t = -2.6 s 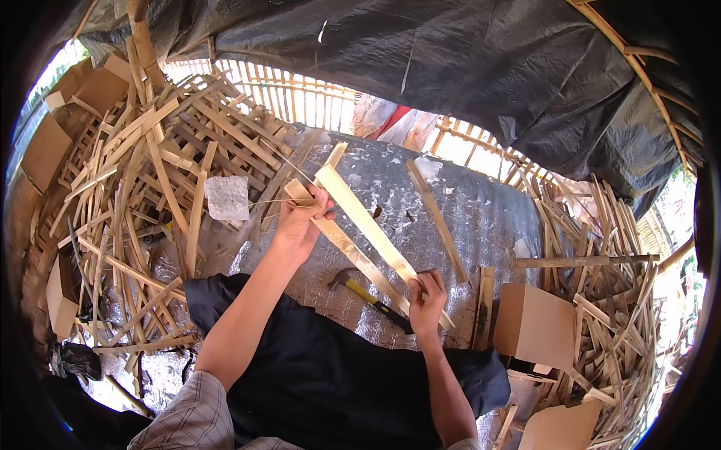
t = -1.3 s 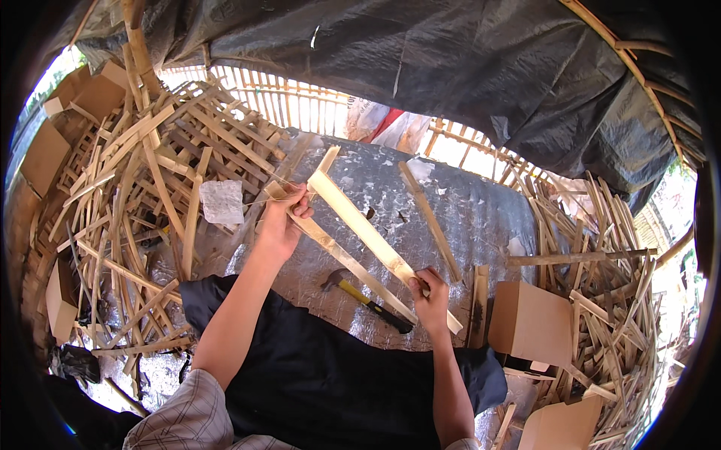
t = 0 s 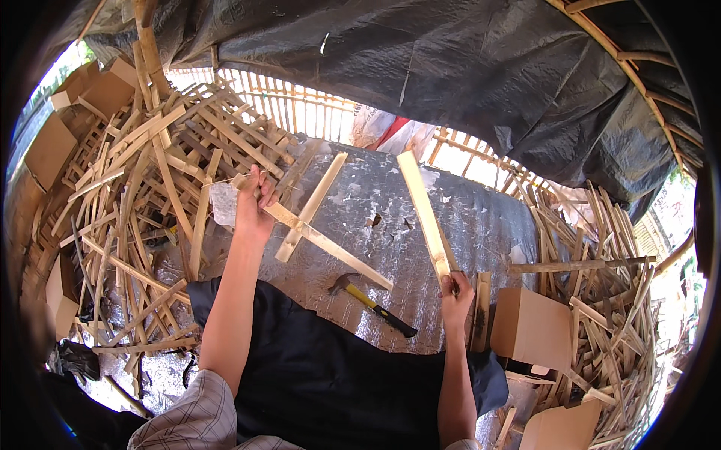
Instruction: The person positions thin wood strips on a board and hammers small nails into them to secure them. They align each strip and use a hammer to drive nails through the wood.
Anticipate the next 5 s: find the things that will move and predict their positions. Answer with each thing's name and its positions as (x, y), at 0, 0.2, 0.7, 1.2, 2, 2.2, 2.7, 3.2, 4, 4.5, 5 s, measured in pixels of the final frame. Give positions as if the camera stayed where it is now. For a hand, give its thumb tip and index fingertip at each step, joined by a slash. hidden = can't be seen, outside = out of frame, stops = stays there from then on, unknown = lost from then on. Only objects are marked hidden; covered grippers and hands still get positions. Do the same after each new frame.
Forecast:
long thin bamboo strip: (315, 236) (308, 216) (299, 214) (313, 235) (325, 219) (324, 218) (332, 207) (387, 203) (441, 208) (474, 224) (388, 205)
pale flat bamboo strip: (428, 223) (428, 216) (406, 222) (374, 256) (352, 246) (350, 252) (371, 227) (420, 222) (459, 258) (476, 274) (444, 244)
left hand: (252, 164)/(258, 180) (205, 165)/(222, 164) (227, 165)/(227, 153) (256, 162)/(263, 156) (298, 179)/(293, 162) (303, 180)/(302, 169) (307, 190)/(308, 172) (340, 221)/(345, 205) (363, 254)/(368, 243) (223, 166)/(212, 151) (352, 212)/(352, 200)
right hand: (445, 278)/(447, 278) (440, 275)/(439, 280) (431, 279)/(432, 280) (408, 287)/(410, 285) (365, 297)/(382, 283) (366, 296)/(376, 287) (384, 289)/(391, 283) (406, 283)/(411, 279) (432, 273)/(434, 269) (451, 274)/(455, 269) (405, 282)/(407, 277)

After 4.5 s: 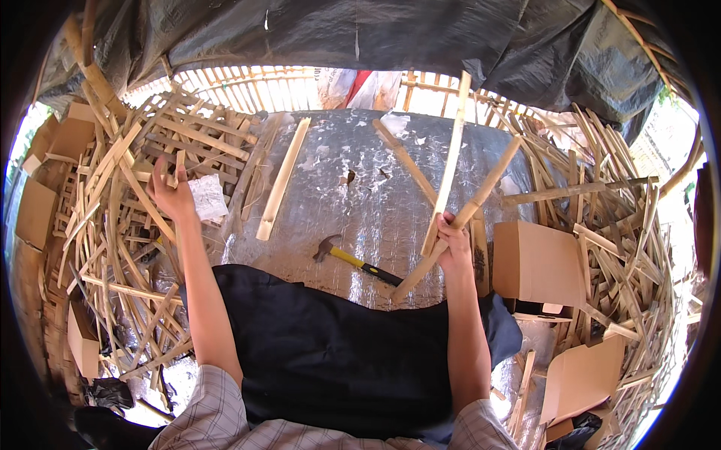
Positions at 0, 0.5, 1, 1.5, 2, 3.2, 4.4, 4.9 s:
long thin bamboo strip: (453, 161) (354, 159) (282, 206) (295, 218) (284, 212) (268, 217) (336, 239) (375, 253)
pale flat bamboo strip: (465, 214) (422, 187) (366, 191) (352, 220) (384, 188) (329, 77) (320, 144) (341, 169)
left hand: (186, 166)/(172, 155) (313, 175)/(313, 163) (212, 155)/(226, 136) (234, 154)/(254, 142) (237, 149)/(251, 147) (217, 147)/(232, 130) (269, 181)/(270, 183) (294, 217)/(297, 213)
right hand: (438, 219)/(442, 212) (389, 235)/(390, 229) (360, 263)/(363, 256) (386, 237)/(396, 237) (420, 220)/(433, 218) (382, 66)/(401, 39) (364, 261)/(363, 237) (404, 256)/(401, 248)

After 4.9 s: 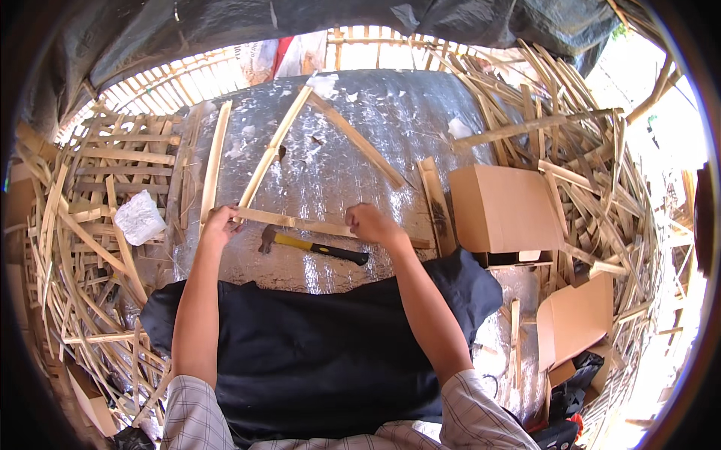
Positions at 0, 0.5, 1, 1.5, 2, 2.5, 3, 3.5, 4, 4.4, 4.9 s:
long thin bamboo strip: (327, 227) (341, 225) (347, 218) (350, 218) (350, 229) (361, 239) (332, 216) (343, 219) (346, 219) stops
pale flat bamboo strip: (273, 146) (279, 146) (285, 142) (284, 147) (286, 158) (275, 169) (221, 171) (246, 170) (251, 169) (264, 165) (260, 167)
yellow and black claw hammer: (310, 245) (310, 245) (310, 245) (310, 245) (291, 262) (290, 286) stops
left hand: (236, 209)/(238, 204) (244, 206)/(246, 200) (263, 200)/(262, 197) (265, 204)/(265, 201) (269, 221)/(263, 218) (259, 235)/(261, 231) (246, 229)/(248, 226) (257, 234)/(253, 226) (264, 241)/(254, 226) (265, 237)/(253, 229) (261, 225)/(255, 233)
right hand: (357, 224)/(353, 216) (437, 210)/(436, 204) (424, 211)/(424, 210) (316, 248)/(313, 241) (303, 272)/(297, 265) (306, 264)/(307, 256) (303, 246)/(307, 240) (316, 244)/(319, 239) (322, 245)/(324, 238) stops

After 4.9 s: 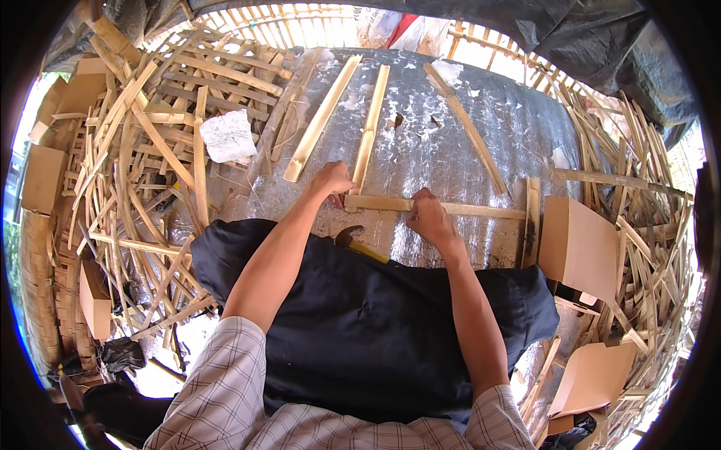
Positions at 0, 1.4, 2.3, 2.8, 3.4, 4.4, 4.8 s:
left hand: (353, 184)/(344, 189) (358, 177)/(350, 160) (353, 178)/(350, 172) (351, 177)/(352, 180) (355, 180)/(350, 170) (352, 202)/(348, 170) (351, 191)/(361, 184)
right hand: (413, 218)/(417, 215) (423, 218)/(425, 215) (420, 218)/(425, 215) (419, 219)/(425, 216) (419, 216)/(424, 213) (381, 202)/(388, 198) (366, 198)/(366, 190)

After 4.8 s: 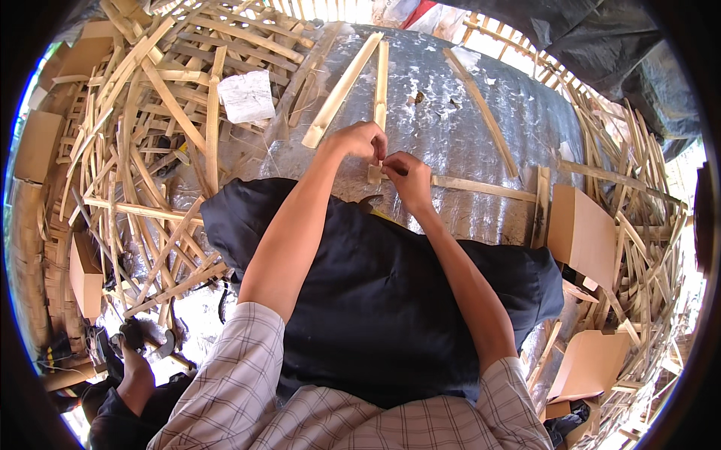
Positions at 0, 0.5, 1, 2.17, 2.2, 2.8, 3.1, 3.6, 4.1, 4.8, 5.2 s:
yellow and black claw hammer: (381, 214) (381, 214) (399, 228) (474, 185) (468, 190) (465, 192) (444, 198) (435, 198) (445, 199) stops
left hand: (368, 161)/(378, 156) (371, 161)/(379, 152) (369, 165)/(370, 158) (368, 165)/(372, 162) (367, 166)/(371, 162) (368, 167)/(375, 152) (370, 170)/(376, 135) (372, 169)/(368, 155) (370, 170)/(369, 150) (370, 167)/(365, 144) (370, 168)/(365, 143)
right hand: (384, 168)/(384, 160) (380, 164)/(380, 156) (411, 235)/(409, 226) (451, 195)/(456, 188) (448, 197)/(453, 188) (443, 198)/(447, 185) (438, 203)/(437, 183) (427, 213)/(429, 193) (423, 209)/(427, 191) (425, 209)/(430, 186) (425, 211)/(428, 192)

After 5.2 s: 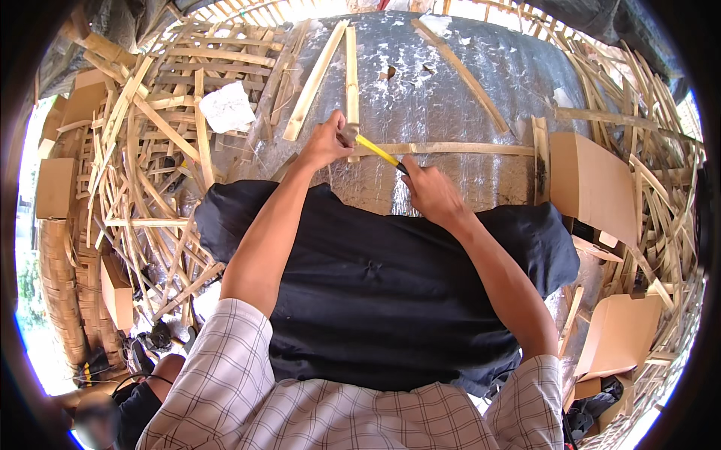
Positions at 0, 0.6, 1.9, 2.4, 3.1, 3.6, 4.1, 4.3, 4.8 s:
left hand: (353, 150)/(343, 128) (352, 150)/(342, 130) (349, 149)/(346, 142) (346, 149)/(347, 144) (347, 148)/(352, 144) (341, 153)/(344, 149) (347, 154)/(346, 151) (345, 155)/(344, 151) (346, 161)/(356, 147)

